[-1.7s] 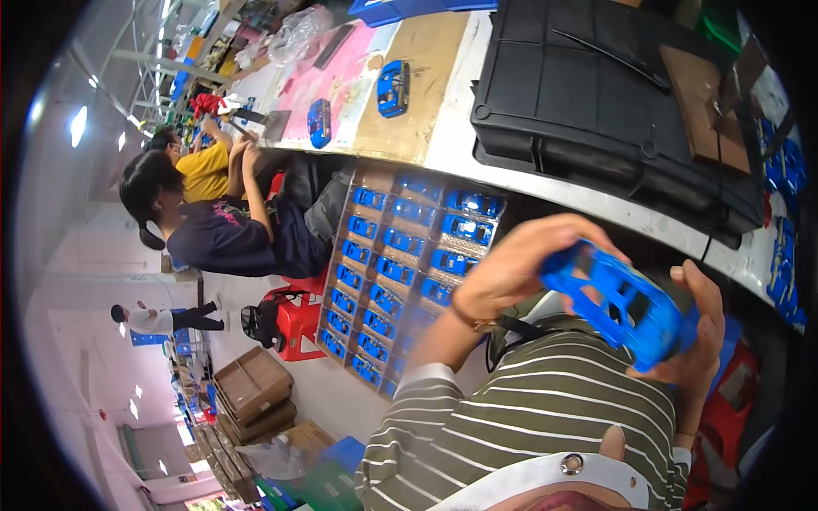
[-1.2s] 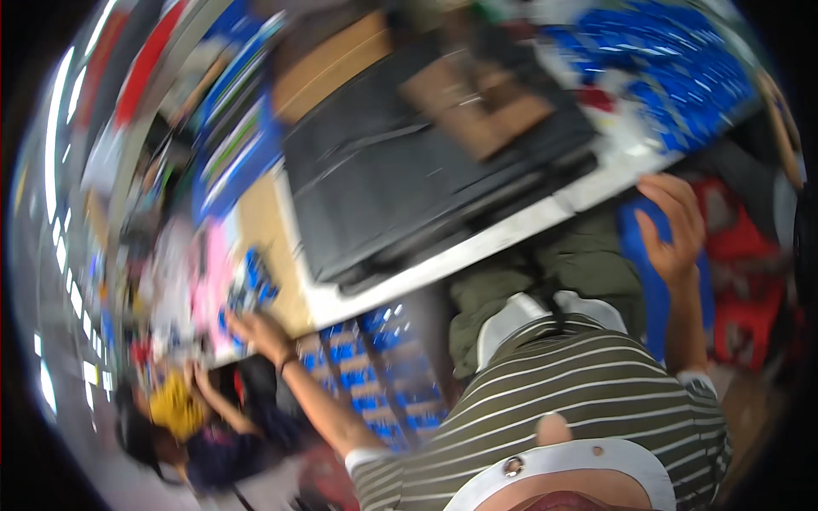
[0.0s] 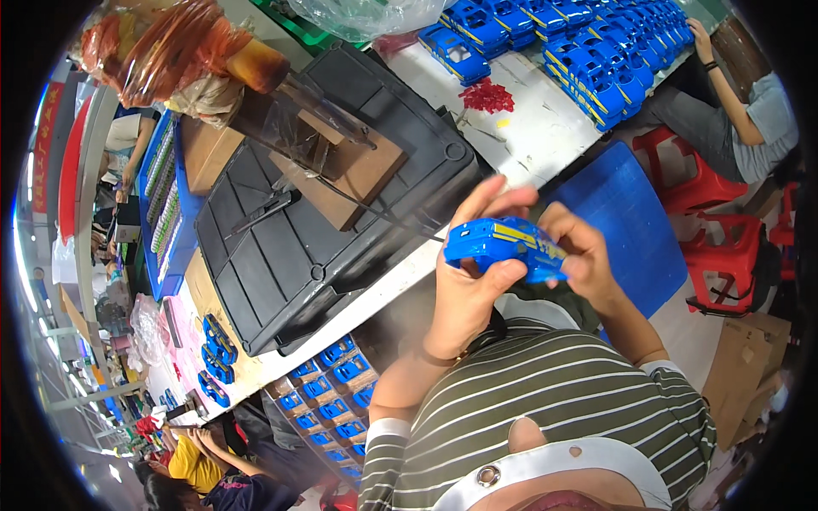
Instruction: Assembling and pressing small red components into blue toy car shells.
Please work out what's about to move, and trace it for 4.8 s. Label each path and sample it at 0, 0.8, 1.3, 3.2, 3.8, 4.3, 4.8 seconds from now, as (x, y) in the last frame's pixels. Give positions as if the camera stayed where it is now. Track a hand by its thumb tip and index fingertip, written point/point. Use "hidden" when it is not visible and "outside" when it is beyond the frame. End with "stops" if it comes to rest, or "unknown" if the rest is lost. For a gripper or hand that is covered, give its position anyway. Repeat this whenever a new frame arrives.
blue toy car shell: (505, 248) (484, 259) (505, 243) (495, 271) (486, 278) (488, 290) (475, 270)
small red component: hidden hidden (522, 106) (518, 238) (508, 243) (508, 252) (503, 238)
left hand: (525, 268)/(488, 183) (531, 273)/(498, 228) (548, 259)/(515, 213) (549, 295)/(506, 236) (538, 296)/(496, 236) (542, 301)/(504, 255) (527, 295)/(489, 231)
right hand: (557, 266)/(542, 245) (518, 94)/(517, 89) (533, 105)/(522, 100) (523, 226)/(522, 218) (510, 236)/(517, 227) (508, 243)/(517, 236) (511, 233)/(504, 224)

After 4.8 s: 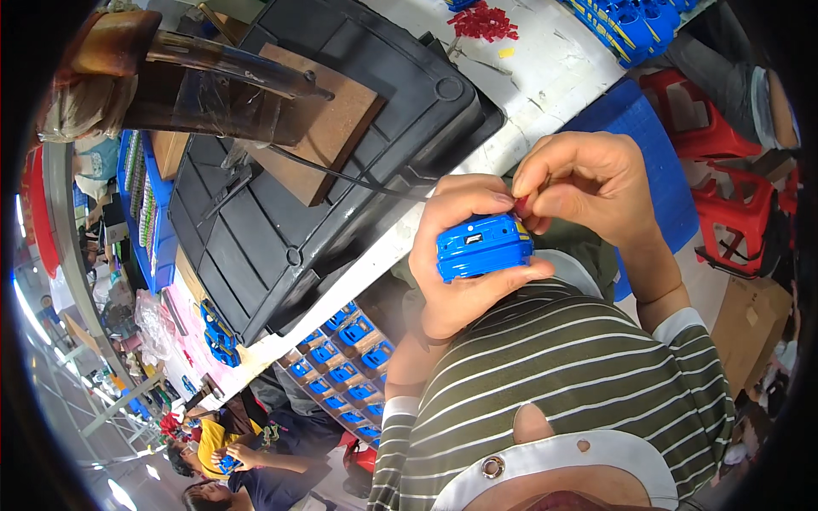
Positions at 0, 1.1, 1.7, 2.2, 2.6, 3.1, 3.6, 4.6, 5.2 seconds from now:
blue toy car shell: (484, 247) (518, 251) (517, 254) (514, 250) (517, 252) (525, 249) (512, 249) (514, 255) (517, 253)
small red component: (520, 204) (531, 171) (530, 170) (525, 165) (527, 170) (535, 170) (527, 172) stops
left hand: (550, 276)/(502, 196) (566, 254)/(522, 176) (568, 257)/(520, 174) (566, 244)/(520, 179) (569, 251)/(517, 180) (571, 253)/(533, 179) (570, 260)/(516, 178) (561, 256)/(508, 179) (561, 252)/(518, 174)
right hand: (531, 199)/(521, 186) (541, 172)/(530, 180) (543, 169)/(533, 185) (540, 168)/(530, 180) (539, 169)/(532, 176) (542, 170)/(539, 177) (538, 168)/(530, 180) (529, 171)/(526, 181) (531, 170)/(524, 179)

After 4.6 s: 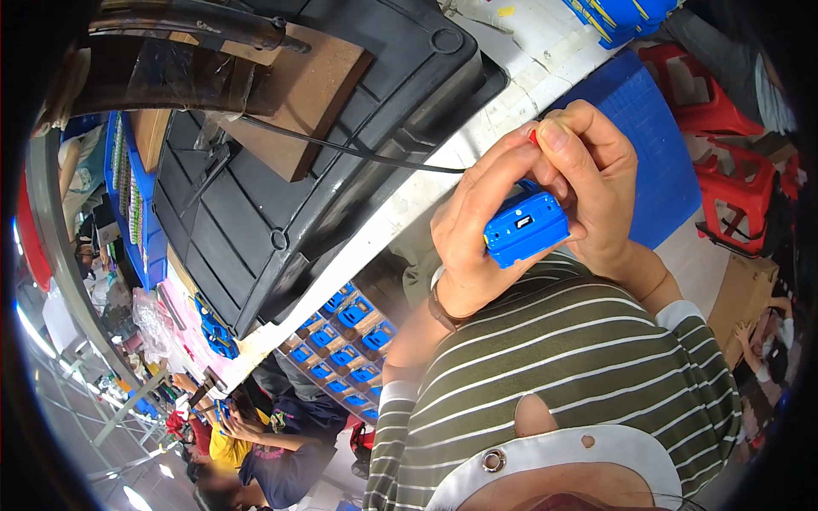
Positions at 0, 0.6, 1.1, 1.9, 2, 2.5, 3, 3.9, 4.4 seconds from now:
blue toy car shell: (525, 227) (529, 225) (531, 226) (521, 221) (521, 221) (528, 220) (528, 215) (507, 226) (468, 205)
small red component: (533, 135) (535, 136) (539, 136) (526, 129) (526, 129) (537, 130) (551, 181) (523, 194) hidden
left hand: (576, 229)/(518, 142) (576, 223)/(529, 135) (577, 223)/(531, 133) (578, 222)/(521, 139) (577, 221)/(520, 138) (581, 226)/(531, 136) (580, 232)/(527, 166) (570, 233)/(511, 181) (464, 176)/(431, 146)
right hand: (543, 131)/(538, 143) (544, 130)/(536, 141) (545, 130)/(540, 142) (534, 122)/(533, 139) (534, 123)/(532, 139) (548, 128)/(538, 133) (559, 173)/(556, 177) (540, 185)/(523, 168) (486, 248)/(522, 188)

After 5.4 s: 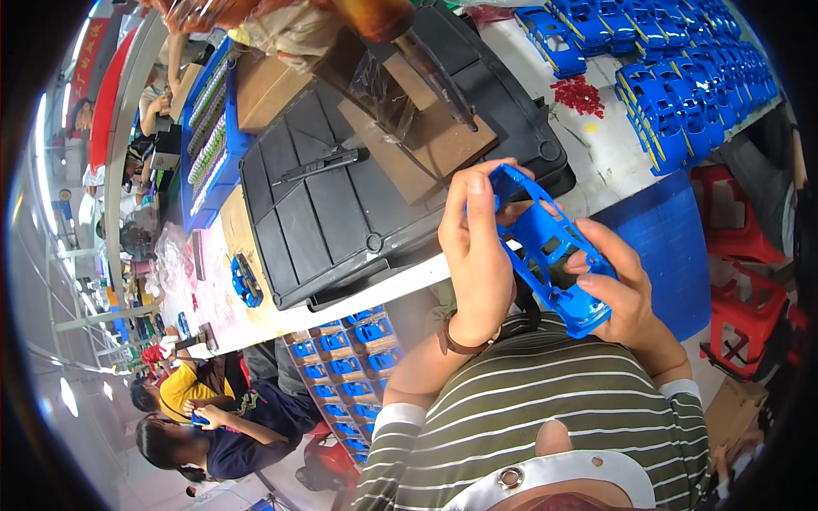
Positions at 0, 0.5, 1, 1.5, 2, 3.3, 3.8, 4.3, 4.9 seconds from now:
blue toy car shell: (547, 249) (540, 206) (540, 193) (532, 202) (532, 214) (522, 217) (524, 218) (524, 221) (532, 207)
left hand: (474, 177)/(511, 172) (427, 155)/(492, 137) (406, 147)/(482, 129) (394, 145)/(473, 135) (384, 145)/(470, 137) (371, 147)/(464, 124) (368, 145)/(464, 123) (364, 144)/(464, 119) (376, 128)/(477, 108)
right hand: (557, 291)/(587, 274) (535, 260)/(598, 187) (532, 255)/(581, 158) (525, 278)/(579, 183) (516, 291)/(579, 184) (503, 285)/(581, 216) (514, 285)/(581, 204) (512, 293)/(582, 204) (526, 282)/(579, 189)

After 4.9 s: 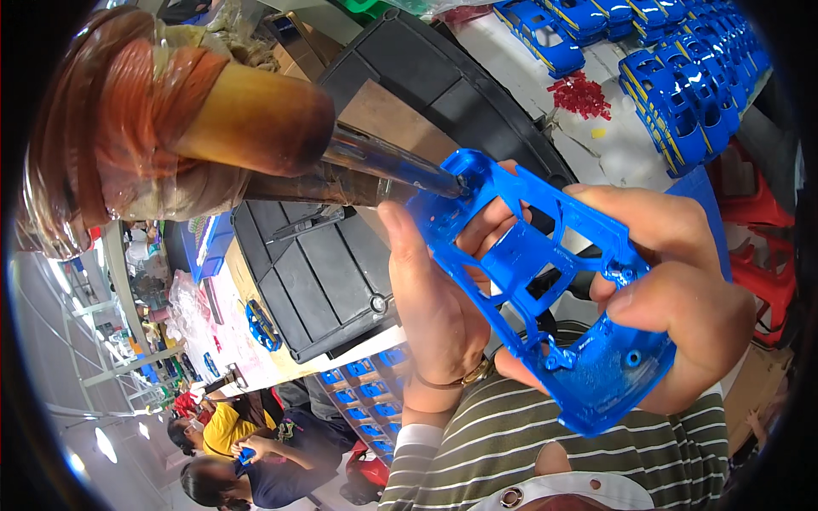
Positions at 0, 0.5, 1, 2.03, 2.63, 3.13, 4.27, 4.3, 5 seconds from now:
blue toy car shell: (539, 286) (560, 270) (536, 295) (253, 362) (257, 331) (261, 342) stops
blue toy car shell: hidden hidden hidden hidden hidden hidden (569, 331) (560, 332) (536, 318)
left hand: (348, 209)/(465, 157) (418, 204)/(492, 168) (407, 253)/(492, 203) (265, 363)/(250, 365) (266, 319)/(253, 324) (289, 397)/(282, 388) (597, 351)/(587, 274) (588, 351)/(575, 299) (578, 329)/(557, 293)
right hand: (534, 365)/(594, 298) (527, 338)/(622, 280) (542, 349)/(597, 308) unknown

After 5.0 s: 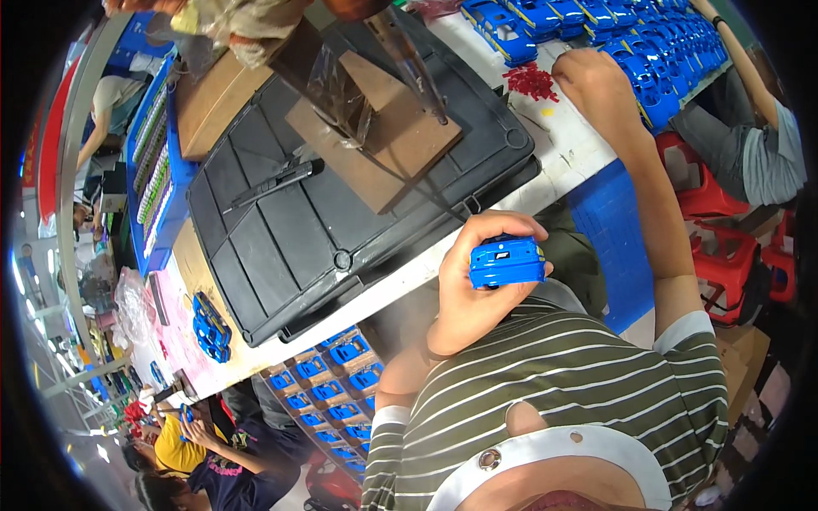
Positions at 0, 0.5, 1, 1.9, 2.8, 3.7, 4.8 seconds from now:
blue toy car shell: (506, 261) (523, 275) (532, 266) (520, 267) (531, 280) (527, 274) (472, 310)
small red component: hidden (544, 181) (555, 219) (552, 208) (545, 223) (539, 218) hidden
left hand: (548, 272)/(525, 230) (567, 303)/(536, 234) (573, 286)/(538, 207) (561, 279)/(522, 213) (568, 288)/(532, 230) (567, 282)/(528, 238) (491, 339)/(467, 285)
right hand: (563, 78)/(564, 73) (555, 184)/(546, 167) (563, 225)/(561, 209) (561, 210)/(544, 194) (553, 229)/(545, 215) (548, 222)/(538, 206) (509, 190)/(525, 185)

